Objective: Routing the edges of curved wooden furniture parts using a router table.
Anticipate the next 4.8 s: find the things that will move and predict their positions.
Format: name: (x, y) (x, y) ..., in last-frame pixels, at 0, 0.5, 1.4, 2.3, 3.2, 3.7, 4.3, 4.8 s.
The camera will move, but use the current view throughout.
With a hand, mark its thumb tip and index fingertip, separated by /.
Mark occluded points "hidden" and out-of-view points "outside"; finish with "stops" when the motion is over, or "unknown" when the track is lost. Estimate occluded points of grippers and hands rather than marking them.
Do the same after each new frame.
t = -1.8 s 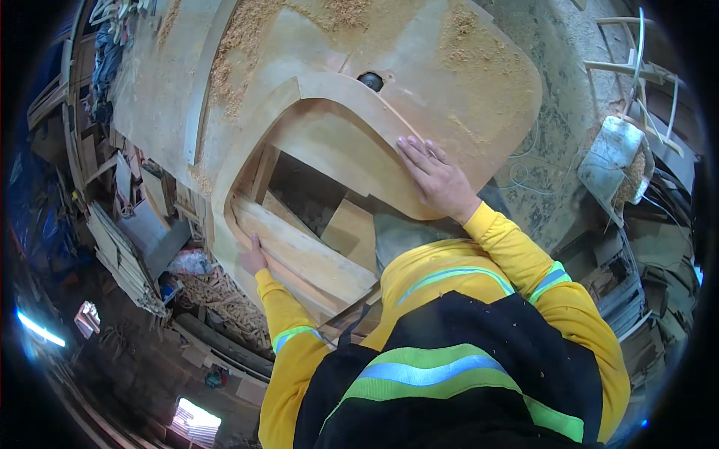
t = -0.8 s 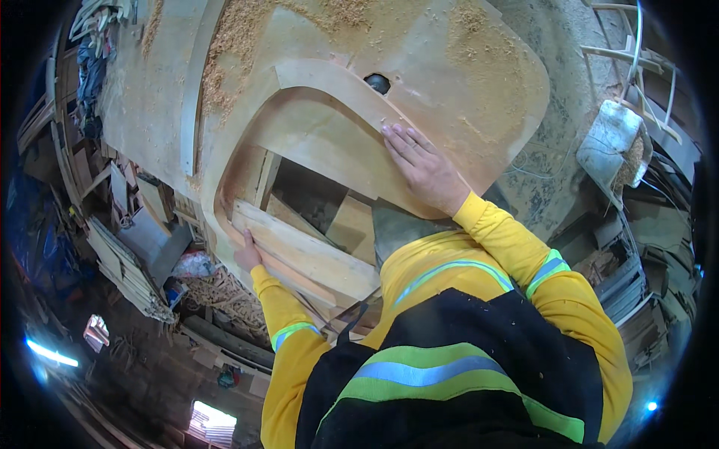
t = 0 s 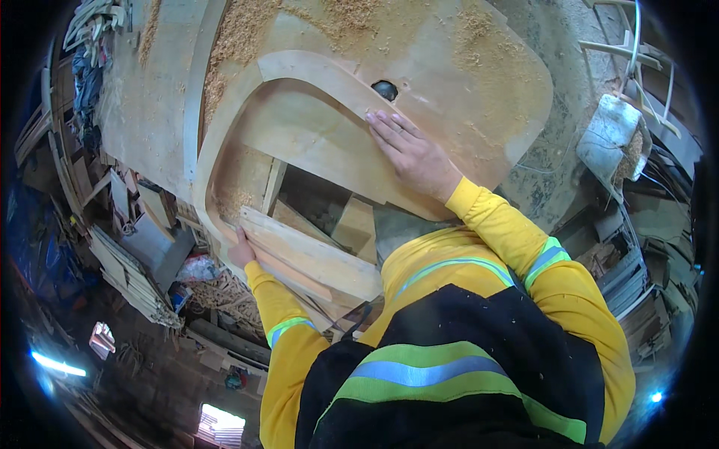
U-shaped wooden chair frame: (212, 137) (212, 156) (206, 166) (210, 149) (207, 133) (204, 132) (191, 121) (185, 116)
left hand: (239, 225)/(239, 248) (257, 246)/(235, 254) (436, 169)/(407, 150) (424, 156)/(399, 143) (263, 247)/(251, 254) (262, 248)/(255, 259) (250, 242)/(246, 253) (248, 234)/(231, 241)
right hand: (394, 151)/(373, 127) (398, 140)/(372, 115) (383, 131)/(361, 106) (442, 195)/(432, 173) (442, 198)/(432, 175) (442, 199)/(431, 176) (429, 187)/(416, 161) (423, 177)/(408, 152)

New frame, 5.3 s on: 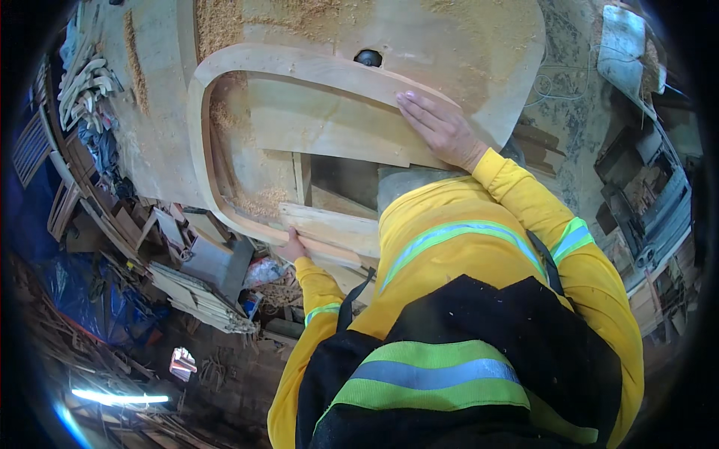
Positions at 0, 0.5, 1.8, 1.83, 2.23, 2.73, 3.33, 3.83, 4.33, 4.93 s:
U-shaped wooden chair frame: (195, 143) (198, 145) (183, 134) (183, 135) (178, 134) (175, 134) (172, 132) (170, 132) (167, 131) (164, 132)
left hand: (290, 227)/(277, 239) (292, 223)/(278, 239) (278, 222)/(271, 224) (277, 223)/(271, 225) (273, 223)/(268, 225) (270, 222)/(261, 224) (267, 221)/(258, 222) (264, 219)/(256, 222) (260, 217)/(255, 222) (257, 216)/(253, 223)
right hand: (423, 128)/(404, 106) (426, 118)/(403, 99) (397, 116)/(380, 99) (396, 116)/(379, 99) (390, 112)/(369, 94) (382, 111)/(364, 94) (374, 107)/(355, 90) (367, 103)/(347, 88) (360, 101)/(338, 84) (352, 98)/(330, 82)

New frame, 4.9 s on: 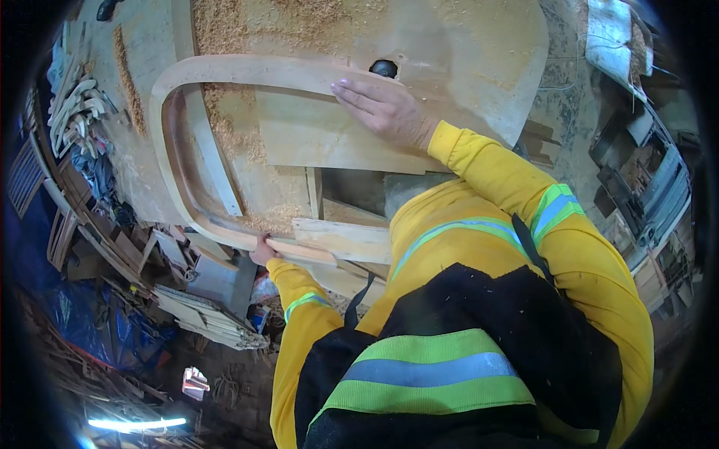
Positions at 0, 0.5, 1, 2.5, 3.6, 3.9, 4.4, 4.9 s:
U-shaped wooden chair frame: (162, 155) (153, 157) (145, 167) (567, 252) (592, 134) (591, 128) (588, 133) (589, 139)
left hand: (264, 233)/(259, 240) (253, 229)/(251, 236) (236, 236)/(239, 241) (360, 401)/(301, 390) (484, 142)/(441, 153) (451, 131)/(414, 139) (437, 123)/(399, 130) (453, 117)/(394, 129)
right hand: (365, 109)/(341, 94) (343, 102)/(321, 87) (286, 55)/(274, 23) unknown

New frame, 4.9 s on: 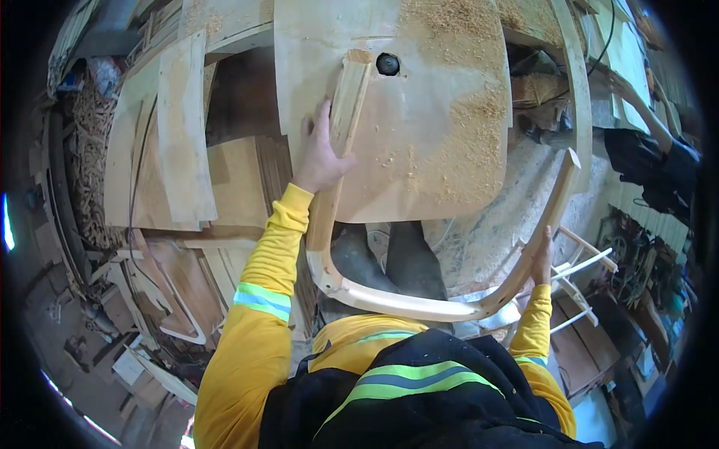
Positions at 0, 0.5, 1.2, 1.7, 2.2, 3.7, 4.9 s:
left hand: (353, 157)/(326, 99) (349, 153)/(326, 94) (358, 138)/(333, 94) (348, 121)/(335, 94) (350, 121)/(337, 93) unknown

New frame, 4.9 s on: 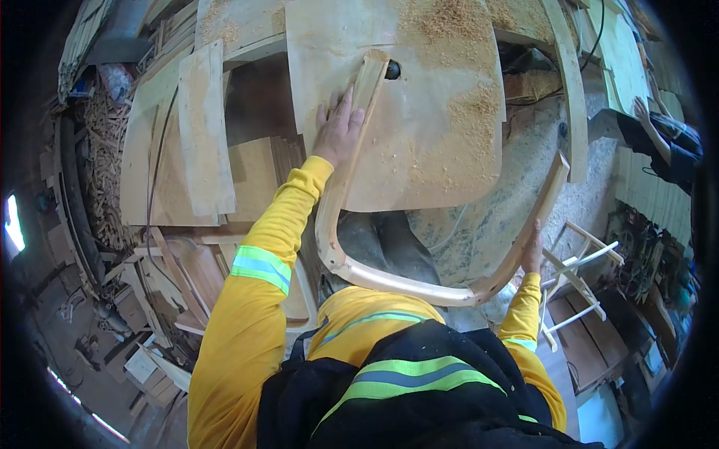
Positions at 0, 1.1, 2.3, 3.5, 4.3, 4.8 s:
left hand: (361, 113)/(348, 87) (357, 107)/(346, 82) (349, 103)/(341, 81) (342, 106)/(333, 85) (346, 112)/(338, 88) (346, 116)/(335, 94)

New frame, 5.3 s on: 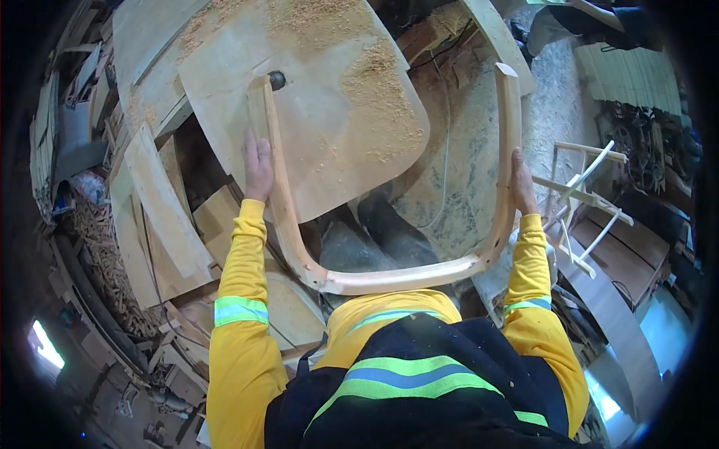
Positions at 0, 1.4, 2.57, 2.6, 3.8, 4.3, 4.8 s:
U-shaped wooden chair frame: (395, 280) (394, 272) (396, 259) (396, 258) (400, 250) stops
left hand: (264, 141)/(250, 127) (266, 131)/(251, 117) (268, 110)/(252, 98) (268, 109)/(252, 97) (268, 100)/(252, 88) stops
right hand: (519, 149)/(502, 161) (521, 138)/(505, 153) (530, 126)/(515, 129) (529, 126)/(518, 128) outside unknown

